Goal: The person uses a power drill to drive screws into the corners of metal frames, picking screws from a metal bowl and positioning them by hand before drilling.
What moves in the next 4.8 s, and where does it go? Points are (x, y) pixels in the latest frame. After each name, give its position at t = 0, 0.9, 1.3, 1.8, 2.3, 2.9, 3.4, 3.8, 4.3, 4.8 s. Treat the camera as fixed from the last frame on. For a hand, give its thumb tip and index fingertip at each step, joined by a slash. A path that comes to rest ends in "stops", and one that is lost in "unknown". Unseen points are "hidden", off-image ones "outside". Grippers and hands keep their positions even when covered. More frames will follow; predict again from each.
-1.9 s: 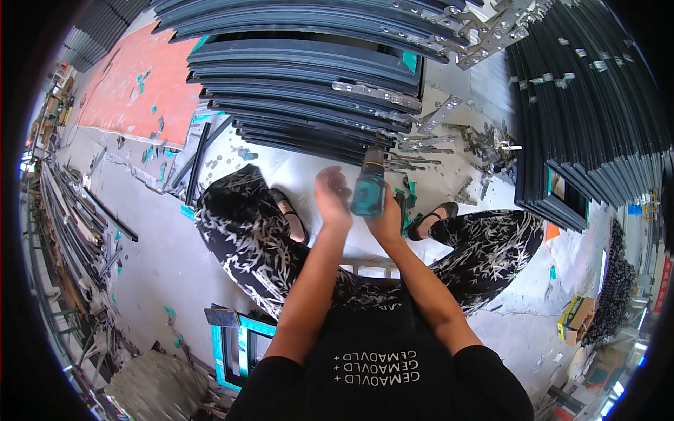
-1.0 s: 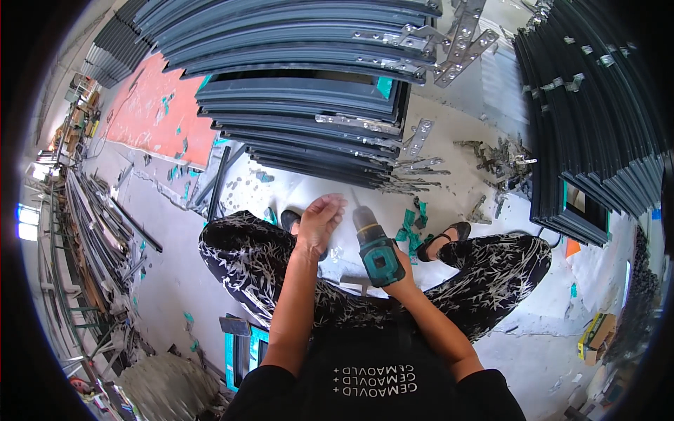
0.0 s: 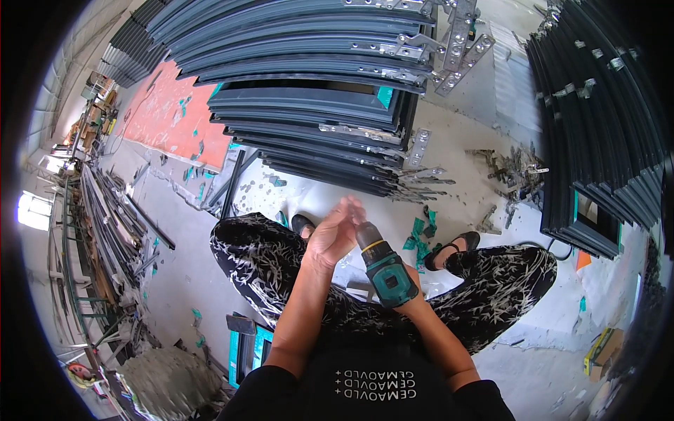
teal cordless drill: (386, 273) (379, 271) (393, 210) (379, 157) (508, 258) (506, 264) (463, 218) (390, 165) (382, 146) (364, 145)
left hand: (342, 200)/(350, 200) (344, 202)/(354, 202) (355, 154)/(380, 157) (334, 134)/(361, 130) (426, 139)/(422, 128) (408, 131)/(397, 128) (379, 133)/(390, 137) (355, 124)/(386, 133) (353, 109)/(379, 118) (305, 133)/(338, 132)
right hand: (379, 274)/(375, 266) (370, 275)/(372, 262) (375, 230)/(380, 214) (371, 181)/(382, 159) (485, 251)/(482, 237) (471, 268)/(472, 261) (450, 228)/(464, 190) (411, 185)/(418, 153) (412, 169)/(418, 143) (409, 164)/(407, 145)

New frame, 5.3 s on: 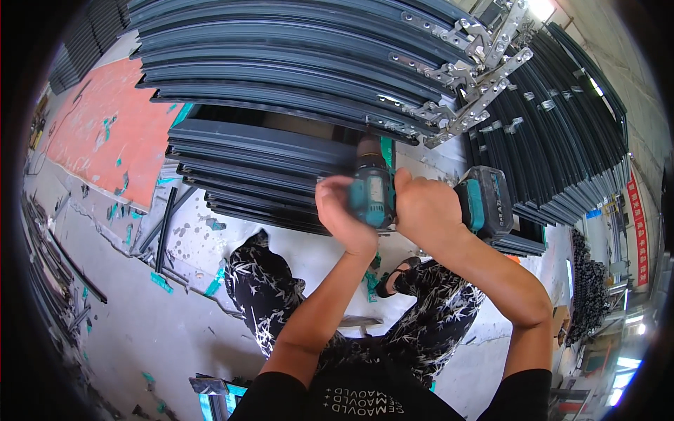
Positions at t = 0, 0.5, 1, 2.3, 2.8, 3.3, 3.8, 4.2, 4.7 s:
teal cordless drill: (373, 192) (369, 185) (369, 180) (404, 297) (403, 306) (408, 310) (413, 307) (452, 279) (426, 199)
left hand: (322, 191)/(344, 183) (322, 179)/(344, 174) (305, 167)/(325, 164) (335, 242)/(339, 238) (325, 258)/(334, 255) (325, 281)/(331, 281) (342, 274)/(348, 278) (357, 188)/(366, 195) (403, 187)/(403, 184)
right hand: (410, 205)/(409, 193) (405, 205)/(406, 185) (404, 205)/(408, 184) (395, 320)/(392, 307) (398, 328)/(391, 310) (407, 332)/(396, 315) (409, 329)/(401, 313) (427, 292)/(427, 277) (423, 221)/(433, 193)

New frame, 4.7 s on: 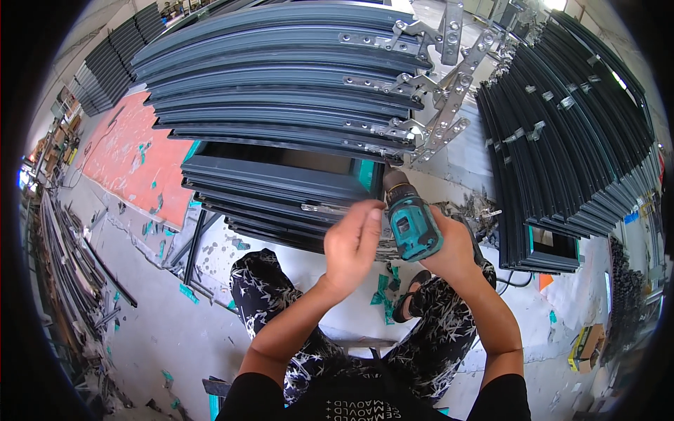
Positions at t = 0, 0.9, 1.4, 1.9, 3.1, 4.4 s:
teal cordless drill: (411, 221) (399, 214) (414, 204) (391, 220) (386, 216) (389, 207)
left hand: (374, 211)/(378, 207) (372, 224)/(376, 208) (425, 249)/(425, 245) (346, 231)/(362, 227) (336, 216)/(360, 215) (330, 148)/(331, 147)
right hand: (408, 244)/(419, 214) (419, 234)/(425, 211) (428, 233)/(433, 202) (407, 239)/(419, 222) (407, 239)/(416, 222) (410, 235)/(417, 212)

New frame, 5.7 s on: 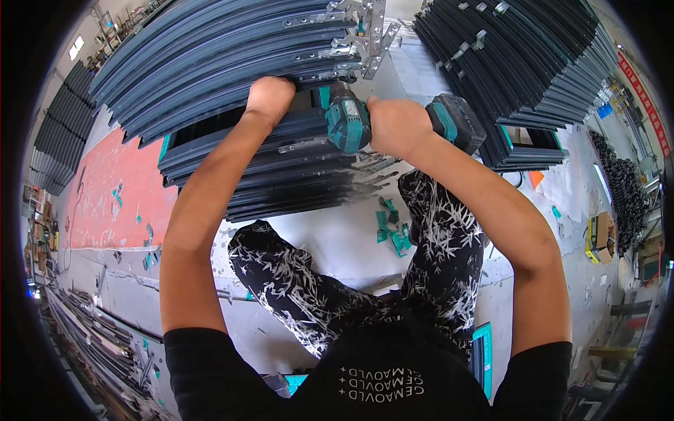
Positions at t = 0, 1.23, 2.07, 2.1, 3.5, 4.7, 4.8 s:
teal cordless drill: (348, 120) (344, 123) (359, 150) (367, 156) (410, 259) stops
left hand: (283, 91)/(285, 93) (279, 91)/(282, 92) (258, 103)/(252, 104) (244, 112)/(243, 114) (336, 215)/(340, 216) (334, 211)/(337, 217) (336, 208)/(340, 214)
right hand: (383, 132)/(380, 117) (379, 124)/(378, 116) (376, 160)/(380, 130) (380, 167)/(385, 133) (406, 278)/(398, 265) (400, 278)/(394, 265) (398, 277)/(391, 263)

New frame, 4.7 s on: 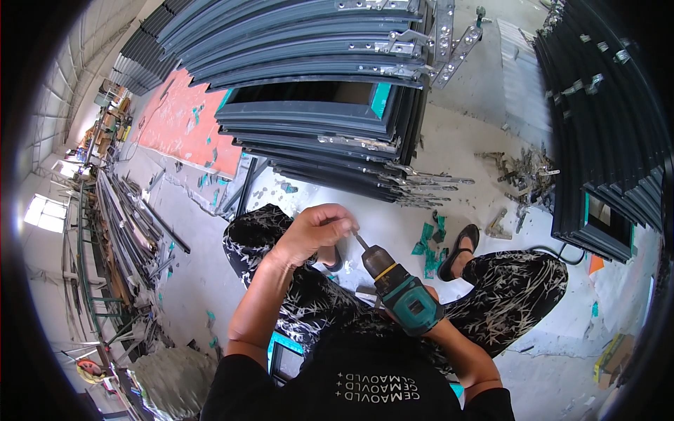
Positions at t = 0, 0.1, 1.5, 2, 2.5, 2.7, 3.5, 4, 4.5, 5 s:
teal cordless drill: (404, 296) (405, 297) (335, 301) (347, 319) (366, 307) (374, 301) (335, 274) (331, 252) (340, 222) (322, 231)
wooden stool with woven seat: (364, 294) (364, 294) hidden hidden hidden hidden hidden (381, 304) (401, 365) (426, 380)
small silver screw: (354, 230) (356, 229) (280, 253) (291, 256) (296, 242) (298, 237) (304, 219) (320, 214) (335, 209) (349, 204)
left hand: (349, 222)/(353, 228) (351, 221)/(356, 227) (269, 284)/(277, 277) (301, 270)/(334, 279) (355, 261)/(361, 272) (362, 256)/(368, 268) (325, 228)/(327, 238) (358, 228)/(352, 238) (359, 219)/(348, 227) (349, 220)/(336, 226)
right hand: (390, 311)/(390, 296) (388, 309)/(388, 294) (330, 321)/(325, 303) (347, 326)/(340, 306) (364, 311)/(361, 293) (369, 309)/(368, 288) (482, 297)/(484, 295) (443, 362)/(451, 363) (429, 383)/(429, 387) (461, 400)/(458, 408)

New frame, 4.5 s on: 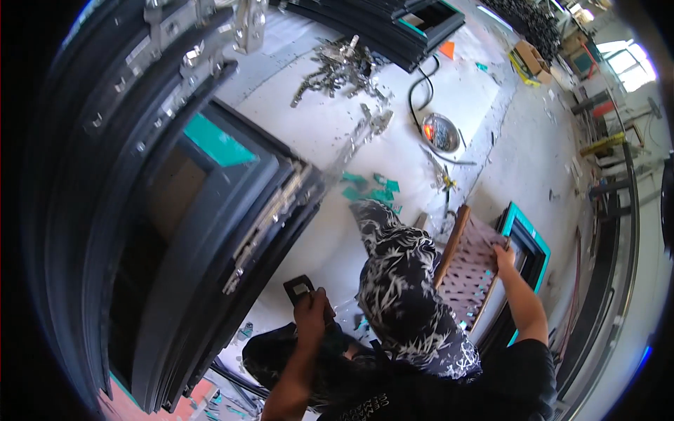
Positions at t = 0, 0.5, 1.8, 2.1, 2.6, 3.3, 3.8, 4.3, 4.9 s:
teal cordless drill: (316, 316) (332, 345) (406, 277) (403, 277) (422, 270) (413, 282) (411, 286) (417, 277) (398, 270)
wooden stool with woven seat: (464, 268) (493, 249) (494, 200) stops
metal bowl of screws: (441, 133) (441, 133) (441, 133) (441, 133) (441, 133) (435, 135) (395, 172) (378, 213) (378, 213)
small silver screw: (309, 326) (304, 305) hidden (332, 228) (395, 204) (388, 234) (388, 238) (403, 222) (354, 223)
left hand: (319, 291)/(325, 308) (325, 310)/(329, 327) (385, 225)/(393, 242) (382, 248)/(385, 247) (385, 207)/(388, 212) (418, 146)/(416, 152) (363, 190)/(361, 196) (344, 244)/(345, 247) (304, 285)/(309, 283)
right hand: (492, 246)/(494, 245) (527, 222)/(531, 225) (395, 285)/(381, 258) (382, 291)/(377, 273) (415, 267)/(408, 259) (409, 276)/(410, 263) (406, 281)/(406, 269) (419, 263)/(407, 267) (388, 291)/(385, 281)

